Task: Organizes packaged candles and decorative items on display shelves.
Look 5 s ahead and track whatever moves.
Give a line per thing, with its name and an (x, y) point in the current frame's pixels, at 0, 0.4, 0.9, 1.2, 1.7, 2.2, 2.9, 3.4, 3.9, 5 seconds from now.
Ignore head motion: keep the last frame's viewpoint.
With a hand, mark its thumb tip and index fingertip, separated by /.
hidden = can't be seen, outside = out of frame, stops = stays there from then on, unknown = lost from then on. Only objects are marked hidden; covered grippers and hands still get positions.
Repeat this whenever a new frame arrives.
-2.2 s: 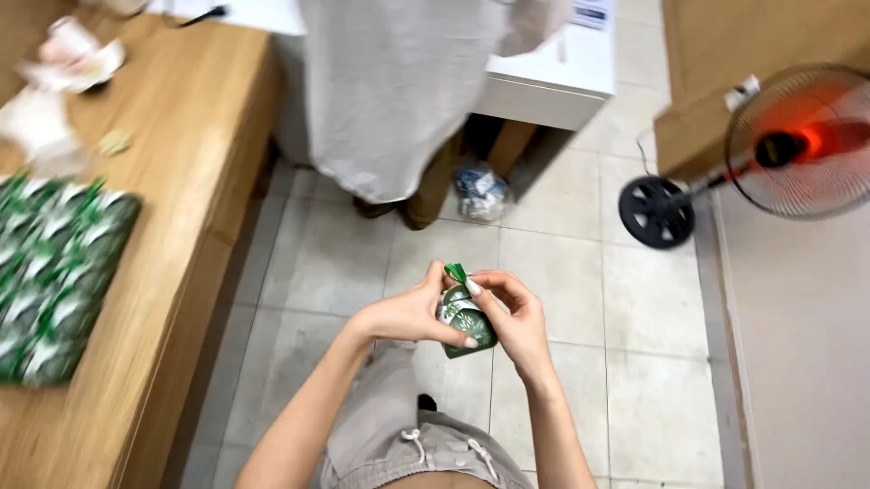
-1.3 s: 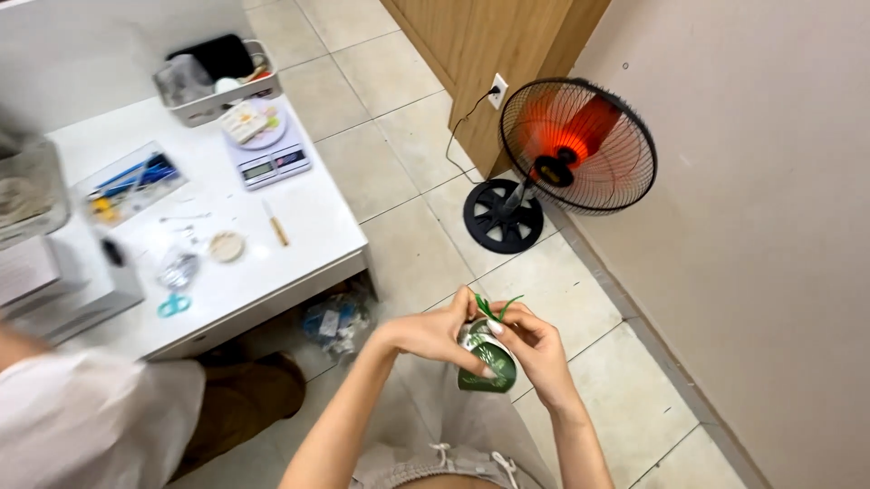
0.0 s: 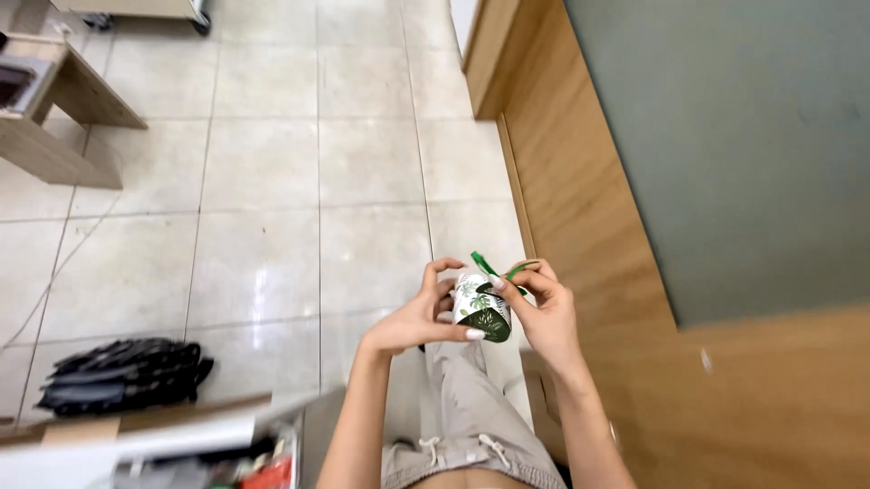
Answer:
green gift box with ribbon: (483, 307) (436, 130) outside outside outside outside outside outside outside outside
left hand: (471, 339)/(463, 264) (442, 137)/(426, 115) outside outside outside outside outside unknown
right hand: (498, 288)/(499, 291) (450, 88)/(450, 95) outside outside outside outside outside unknown

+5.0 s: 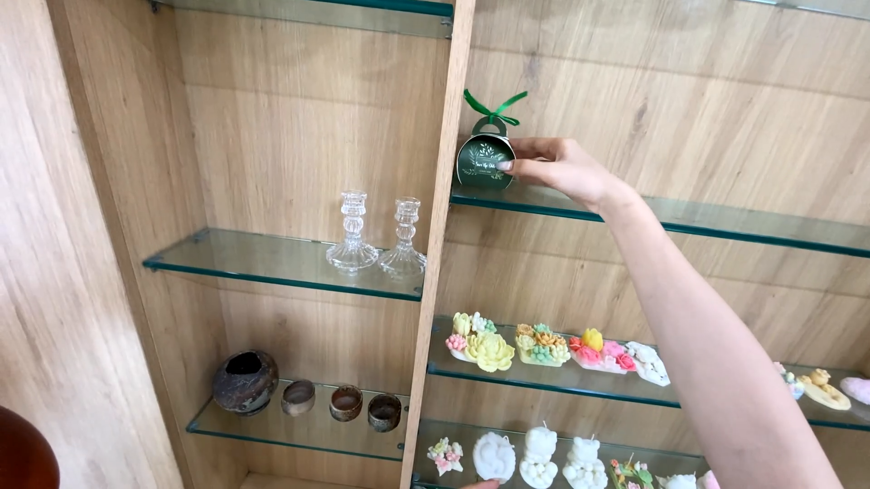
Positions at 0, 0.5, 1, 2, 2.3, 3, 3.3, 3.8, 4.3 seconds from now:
green gift box with ribbon: (485, 160) (483, 154) (502, 138) hidden hidden hidden hidden hidden hidden
green gift box with ribbon: (488, 478) (488, 478) (488, 478) (488, 478) (488, 478) (488, 478) (488, 478) (488, 478) (487, 453)
right hand: (508, 168)/(507, 146) (498, 172)/(508, 130) (596, 196)/(629, 162) outside/(477, 476) (466, 484)/(466, 466) (441, 479)/(441, 475) (433, 472)/(433, 468) (428, 470)/(431, 460) (495, 452)/(500, 431)

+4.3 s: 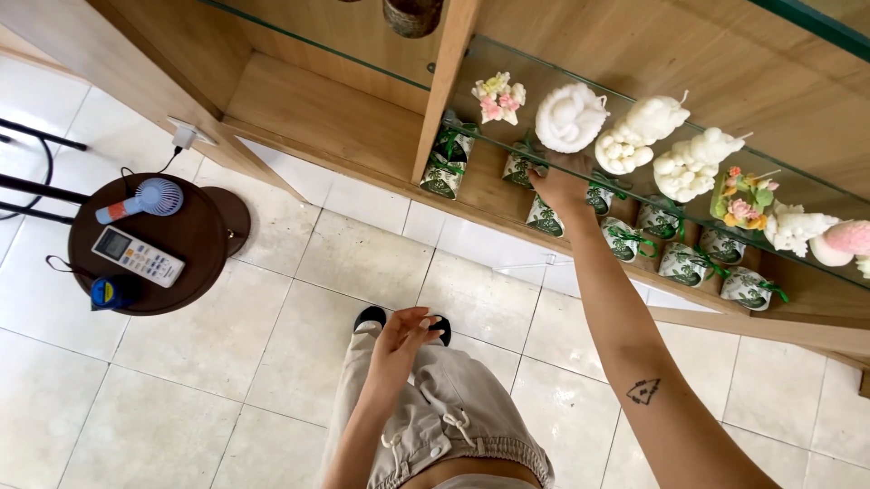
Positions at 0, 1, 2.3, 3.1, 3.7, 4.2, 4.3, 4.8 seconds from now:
green gift box with ribbon: (521, 168) (482, 148) (501, 164) stops
green gift box with ribbon: (546, 216) (546, 216) (511, 201) (485, 194) (487, 196) (493, 201) stops
left hand: (423, 322)/(426, 312) (409, 326)/(413, 318) (445, 316)/(451, 306) (434, 314)/(438, 303) (441, 318)/(444, 306) (494, 308)/(497, 301) (500, 313)/(503, 305) (488, 322)/(491, 312)
right hand: (531, 170)/(548, 147) (491, 137)/(496, 135) (527, 200)/(533, 198) (498, 192)/(502, 188) (494, 191)/(501, 184) (617, 209)/(629, 187) (621, 213)/(628, 198) (625, 203)/(633, 199)

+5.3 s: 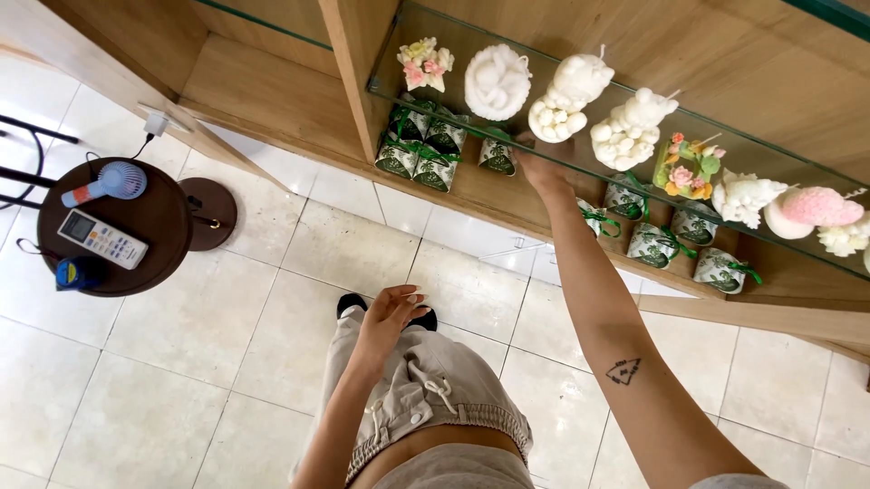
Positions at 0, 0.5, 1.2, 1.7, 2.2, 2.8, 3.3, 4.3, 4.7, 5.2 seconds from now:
green gift box with ribbon: (499, 155) (481, 143) (477, 167) stops
green gift box with ribbon: (589, 219) (589, 219) (589, 219) (571, 224) (473, 200) (463, 194) (467, 201) stops
green gift box with ribbon: (627, 200) (627, 200) (627, 200) (627, 200) (627, 200) (627, 200) (627, 200) (633, 226) (601, 207) (529, 177)
left hand: (408, 300)/(414, 290) (391, 299)/(397, 293) (404, 313)/(411, 304) (412, 324)/(418, 314) (392, 296)/(402, 288) (372, 270)/(382, 265) (408, 269)/(416, 268) (437, 211)/(450, 210) (440, 200)/(452, 204) (440, 192)/(453, 199)
right hand: (514, 145)/(521, 142) (495, 137)/(500, 129) (591, 215)/(591, 199) (584, 227)/(586, 221) (485, 199)/(485, 193) (469, 191)/(468, 186) (522, 213)/(527, 201) (639, 220)/(648, 199) (614, 199)/(618, 191) (541, 162)/(542, 147)

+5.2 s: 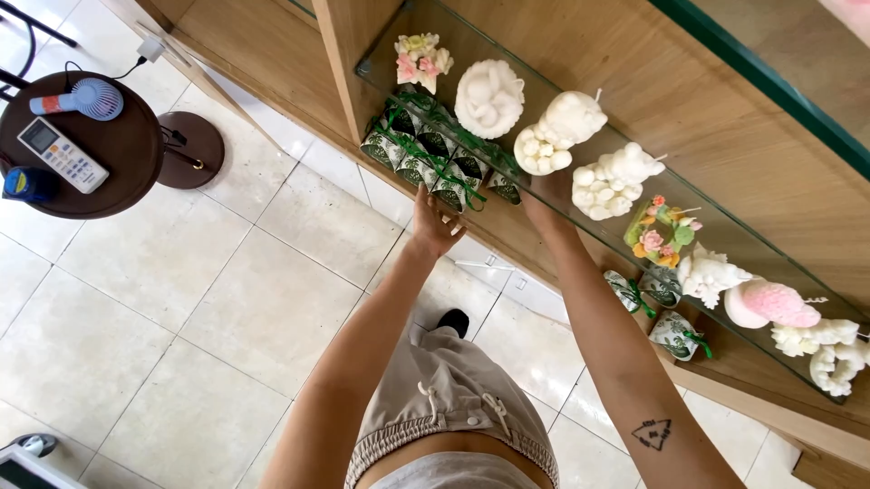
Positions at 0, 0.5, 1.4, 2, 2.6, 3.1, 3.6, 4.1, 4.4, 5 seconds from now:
green gift box with ribbon: (506, 186) (499, 182) (518, 200) stops
green gift box with ribbon: (621, 291) (621, 291) (617, 296) (537, 259) (497, 234) (501, 241) (554, 262) stops
green gift box with ribbon: (661, 285) (661, 285) (661, 285) (661, 285) (661, 285) (661, 285) (661, 285) (662, 295) (596, 254) (581, 234)
left hand: (421, 183)/(434, 193) (422, 182)/(434, 192) (451, 261)/(470, 266) (443, 256)/(464, 259) (433, 251)/(455, 251) (435, 257)/(456, 260) (481, 282)/(499, 286) (484, 294)/(503, 294) (476, 293)/(494, 292) (467, 290)/(485, 289)
right hand: (521, 174)/(525, 160) (514, 175)/(528, 164) (634, 310)/(642, 297) (553, 266)/(556, 261) (507, 230)/(511, 226) (513, 242)/(526, 221) (679, 308)/(695, 291) (685, 296)/(705, 282) (619, 256)/(629, 240) (591, 226)/(605, 210)

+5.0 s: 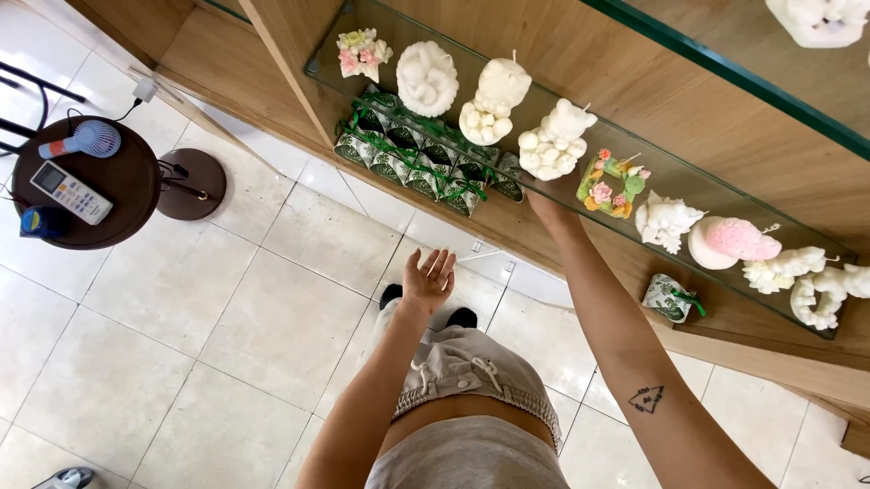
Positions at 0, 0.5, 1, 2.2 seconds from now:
green gift box with ribbon: (667, 299) (667, 299) (667, 299) (510, 209)
left hand: (418, 252)/(437, 250) (417, 248)/(436, 247) (439, 253)/(456, 256) (468, 231)/(482, 237)
right hand: (521, 173)/(532, 155) (517, 169)/(527, 160) (553, 200)/(570, 189) (520, 211)/(520, 206)

